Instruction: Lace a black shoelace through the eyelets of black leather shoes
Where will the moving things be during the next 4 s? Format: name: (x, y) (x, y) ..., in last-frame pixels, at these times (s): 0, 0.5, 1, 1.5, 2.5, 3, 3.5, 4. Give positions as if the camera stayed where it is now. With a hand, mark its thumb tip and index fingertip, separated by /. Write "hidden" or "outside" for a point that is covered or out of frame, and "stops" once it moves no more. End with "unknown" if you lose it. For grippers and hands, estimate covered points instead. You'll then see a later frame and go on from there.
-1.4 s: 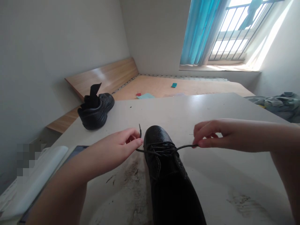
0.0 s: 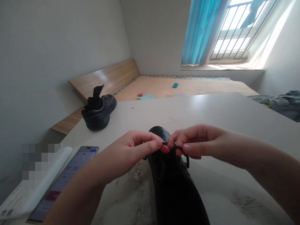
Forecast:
left hand: (163, 143)/(168, 153) (171, 146)/(166, 150) (168, 140)/(169, 141) (168, 143)/(170, 140) (169, 144)/(167, 147) (170, 145)/(168, 146) (169, 144)/(168, 145) (167, 152)/(170, 150)
right hand: (179, 150)/(177, 157) (171, 148)/(170, 149) (171, 145)/(168, 147) (173, 147)/(174, 152) (175, 150)/(177, 160) (177, 149)/(177, 154) (177, 150)/(178, 158) (178, 147)/(177, 149)

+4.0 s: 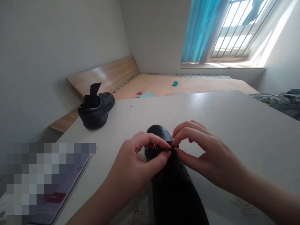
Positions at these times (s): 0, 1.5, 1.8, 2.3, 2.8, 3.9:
left hand: (166, 152)/(169, 150) (167, 153)/(177, 159) (164, 153)/(175, 161) (163, 153)/(174, 160) (163, 154)/(161, 158) (160, 154)/(152, 164)
right hand: (178, 147)/(177, 149) (172, 151)/(169, 156) (171, 149)/(174, 156) (171, 140)/(175, 149) (172, 139)/(178, 150) (174, 137)/(173, 145)

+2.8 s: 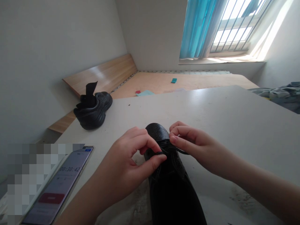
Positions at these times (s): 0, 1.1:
left hand: (160, 153)/(157, 157) (156, 152)/(148, 163)
right hand: (168, 137)/(175, 148) (170, 135)/(170, 143)

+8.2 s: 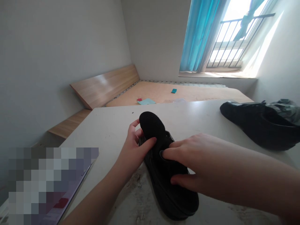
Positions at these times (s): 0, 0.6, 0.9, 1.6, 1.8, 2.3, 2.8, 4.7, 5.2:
black leather shoe without laces: (167, 177) (167, 177) (167, 177) (167, 177) (167, 177) (167, 177) (167, 177) (171, 175) (170, 185)
black insole: (156, 133) (156, 136) (156, 137) (156, 137) (156, 137) (153, 135) (173, 151) hidden hidden
black shoelace: hidden (194, 105) (218, 108) (201, 173) (197, 167) (201, 143) stops
left hand: (158, 136)/(144, 120) (157, 137)/(154, 130) (157, 137)/(155, 131) (157, 137)/(155, 131) (157, 137)/(155, 131) (145, 125)/(144, 124) (139, 106)/(137, 106) (154, 148)/(161, 135) (161, 141)/(162, 139)
right hand: (178, 172)/(174, 169) (193, 82)/(189, 100) (219, 64)/(207, 78) (190, 182)/(198, 176) (185, 153)/(195, 161) (183, 121)/(183, 124) (165, 138)/(160, 139) unknown

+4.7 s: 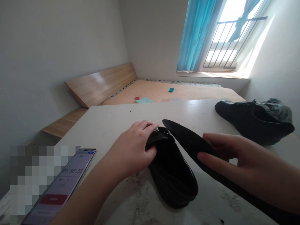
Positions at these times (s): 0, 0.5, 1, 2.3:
black leather shoe without laces: (169, 169) (168, 178) (168, 179) (168, 181)
black insole: hidden hidden (202, 193) (223, 207)
left hand: (153, 143)/(159, 132) (160, 137)/(161, 136) (160, 134)/(156, 146) (158, 134)/(154, 146)

